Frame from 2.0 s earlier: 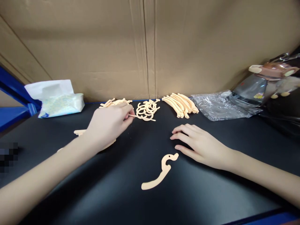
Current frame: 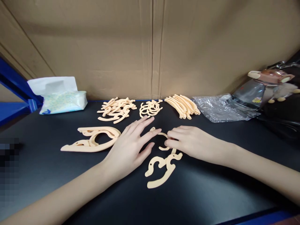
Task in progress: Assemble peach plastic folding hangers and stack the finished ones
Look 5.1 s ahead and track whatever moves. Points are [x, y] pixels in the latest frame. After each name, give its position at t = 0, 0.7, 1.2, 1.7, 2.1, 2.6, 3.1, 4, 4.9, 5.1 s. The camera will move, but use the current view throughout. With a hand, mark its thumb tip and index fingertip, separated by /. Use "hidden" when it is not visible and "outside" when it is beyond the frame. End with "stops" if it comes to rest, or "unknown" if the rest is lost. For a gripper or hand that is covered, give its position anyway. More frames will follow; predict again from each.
peach hanger hook: [163, 135] [164, 134] [164, 135] [164, 137] [165, 139] [164, 143] [164, 151] [170, 139] [180, 137] [180, 137]
peach curved hanger arm: hidden hidden [173, 114] [172, 115] [169, 133] [170, 142] [172, 154] [178, 148] [173, 145] [173, 144]
peach curved hanger arm: hidden hidden hidden hidden [181, 122] [171, 128] [170, 142] [175, 138] stops
left hand: [152, 141]/[160, 130] [151, 142]/[158, 139] [151, 143]/[157, 140] [150, 143]/[157, 141] [152, 144]/[158, 142] [148, 136]/[154, 132] [150, 140]/[158, 134] [155, 140]/[151, 150] [153, 143]/[152, 143] [152, 141]/[152, 142]
right hand: [173, 144]/[170, 147] [178, 122]/[176, 115] [179, 117]/[179, 113] [175, 128]/[174, 125] [176, 128]/[181, 124] [173, 136]/[171, 135] [170, 156]/[166, 143] [169, 142]/[165, 141] [174, 129]/[172, 143] [174, 130]/[171, 143]

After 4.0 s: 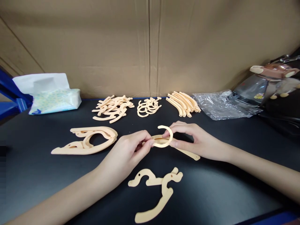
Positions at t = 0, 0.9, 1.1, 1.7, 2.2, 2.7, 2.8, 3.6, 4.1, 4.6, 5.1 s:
peach hanger hook: [170, 139] [180, 137] [180, 137] [184, 131] [184, 127] [182, 122] [182, 123] [179, 125] [173, 123] [170, 127] [165, 131]
peach curved hanger arm: [178, 149] [173, 145] [173, 144] [159, 139] [123, 160] [120, 170] [119, 172] [145, 150] [145, 152] [142, 161] [131, 159]
left hand: [153, 141]/[149, 151] [152, 144]/[150, 143] [151, 142]/[150, 142] [141, 127]/[138, 132] [137, 120]/[138, 129] [154, 135]/[145, 146] [156, 140]/[144, 148] [152, 149]/[145, 156] [154, 148]/[141, 163] [151, 154]/[143, 161] [156, 155]/[146, 156]
right hand: [169, 143]/[164, 142] [174, 129]/[171, 143] [174, 129]/[170, 143] [176, 120]/[181, 137] [177, 116]/[183, 129] [170, 135]/[174, 123] [170, 140]/[170, 123] [169, 145]/[165, 124] [168, 145]/[161, 141] [166, 165]/[163, 151] [165, 161]/[163, 156]

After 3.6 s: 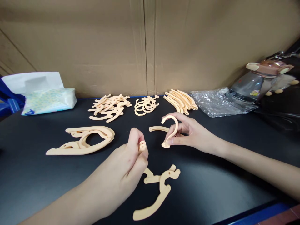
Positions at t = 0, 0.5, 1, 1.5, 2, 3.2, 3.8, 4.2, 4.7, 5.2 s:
peach hanger hook: [176, 123] [170, 121] [167, 125] [162, 129] [157, 130] [162, 131] [165, 124] [165, 129] [165, 124] [164, 127]
peach curved hanger arm: [142, 149] [142, 150] [139, 159] [129, 158] [143, 153] [141, 153] [141, 150] stops
left hand: [149, 147]/[142, 155] [151, 146]/[138, 162] [148, 152]/[140, 160] [154, 153]/[144, 154] [148, 152]/[143, 162] [153, 149]/[155, 141] [155, 148]/[157, 147] [156, 151]/[159, 152] [156, 148]/[158, 147] [157, 151]/[158, 154]
right hand: [166, 143]/[162, 122] [165, 143]/[158, 139] [164, 163]/[160, 149] [162, 159]/[160, 154] [163, 155]/[158, 149] [161, 163]/[163, 163] [163, 148]/[159, 140] [163, 157]/[162, 148] [163, 150]/[163, 142] [162, 153]/[163, 145]

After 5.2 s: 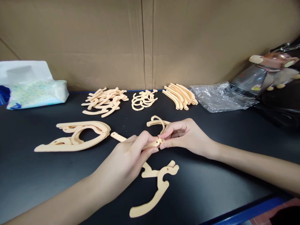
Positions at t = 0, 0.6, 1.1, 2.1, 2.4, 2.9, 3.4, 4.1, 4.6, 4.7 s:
peach hanger hook: [162, 122] [162, 120] [150, 112] [144, 113] [146, 114] [145, 116] [145, 119] [148, 118] [156, 98] [159, 100]
peach curved hanger arm: [137, 144] [138, 154] [131, 152] [118, 159] [118, 160] [118, 162] [116, 168] [116, 169] [136, 135] [139, 130]
peach curved hanger arm: [168, 124] [168, 124] [169, 124] [169, 132] [166, 136] [167, 136] [166, 139] [164, 142] [173, 122] [176, 120]
left hand: [154, 147]/[155, 150] [155, 148]/[156, 145] [152, 137]/[147, 136] [146, 128]/[144, 134] [145, 129]/[146, 134] [143, 130]/[145, 134] [146, 135]/[146, 137] [148, 140]/[145, 140] [148, 133]/[149, 130] [147, 132]/[148, 128]
right hand: [160, 149]/[160, 141] [159, 148]/[160, 144] [168, 125]/[168, 121] [170, 136]/[169, 138] [165, 141]/[167, 141] [164, 141]/[167, 139] [163, 144]/[167, 141] [163, 146]/[166, 144] [168, 125]/[172, 127] [171, 121]/[176, 124]

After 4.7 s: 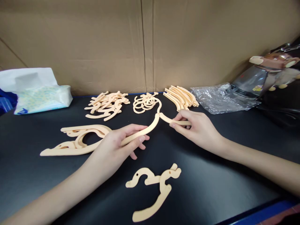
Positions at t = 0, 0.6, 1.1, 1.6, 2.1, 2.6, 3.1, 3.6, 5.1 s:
peach notched hanger end piece: [165, 191] [165, 191] [165, 191] [165, 191] [161, 179] [149, 150] [136, 135] [136, 142] [136, 148]
peach hanger hook: [160, 103] [171, 105] [172, 109] [173, 108] stops
peach curved hanger arm: [141, 133] [155, 134] [160, 135] [161, 133] [161, 133] [161, 133] [160, 134] [160, 137] [160, 137]
peach curved hanger arm: [177, 122] [186, 126] [190, 125] [194, 125] [194, 125] [194, 125] [201, 125] [200, 125] [198, 123]
left hand: [149, 135]/[149, 131] [147, 139]/[153, 135] [144, 142]/[154, 139] [148, 150]/[159, 148] [172, 219]/[164, 173] [152, 148]/[151, 150] [136, 137]/[132, 147] [147, 147]/[134, 148] [140, 145]/[139, 146]
right hand: [173, 124]/[177, 127] [184, 125]/[190, 128] [186, 124]/[194, 127] [175, 190]/[176, 175] [172, 171]/[176, 173] [165, 148]/[170, 153] [167, 137]/[161, 131] [164, 138]/[163, 137] [165, 140]/[163, 137]

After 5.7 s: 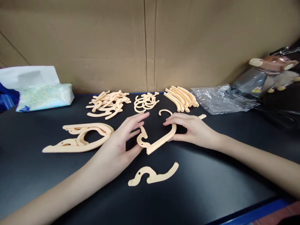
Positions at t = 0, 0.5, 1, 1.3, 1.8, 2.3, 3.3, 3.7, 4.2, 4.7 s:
peach notched hanger end piece: [143, 134] [142, 129] [140, 124] [140, 121] [147, 120] [144, 122] [147, 118] [148, 119] [147, 117] [148, 112]
peach notched hanger end piece: [154, 178] [154, 178] [154, 178] [154, 178] [153, 178] [182, 165] [189, 129] [187, 136] [187, 136] [185, 140]
peach hanger hook: [169, 112] [168, 113] [152, 123] [157, 125] [156, 126] [147, 131] [150, 130] [149, 127] [149, 126] [152, 125]
peach curved hanger arm: [164, 139] [154, 138] [148, 138] [146, 137] [142, 126] [137, 125] [135, 124] [134, 124] [134, 123] [138, 118]
peach curved hanger arm: [193, 120] [186, 129] [176, 127] [176, 137] [168, 141] [157, 145] stops
left hand: [139, 141]/[150, 117] [150, 145]/[150, 123] [134, 137]/[148, 137] [138, 132]/[143, 130] [149, 148]/[156, 145] [147, 139]/[143, 142] [169, 147]/[170, 152] [169, 147]/[172, 147] [169, 145]/[172, 146] [170, 147]/[178, 139]
right hand: [167, 140]/[164, 127] [168, 137]/[162, 125] [167, 135]/[164, 129] [167, 146]/[160, 144] [168, 181]/[167, 168] [186, 168]/[190, 158] [188, 130]/[180, 133] [182, 145]/[174, 142] [181, 143]/[173, 142] [178, 149]/[178, 150]

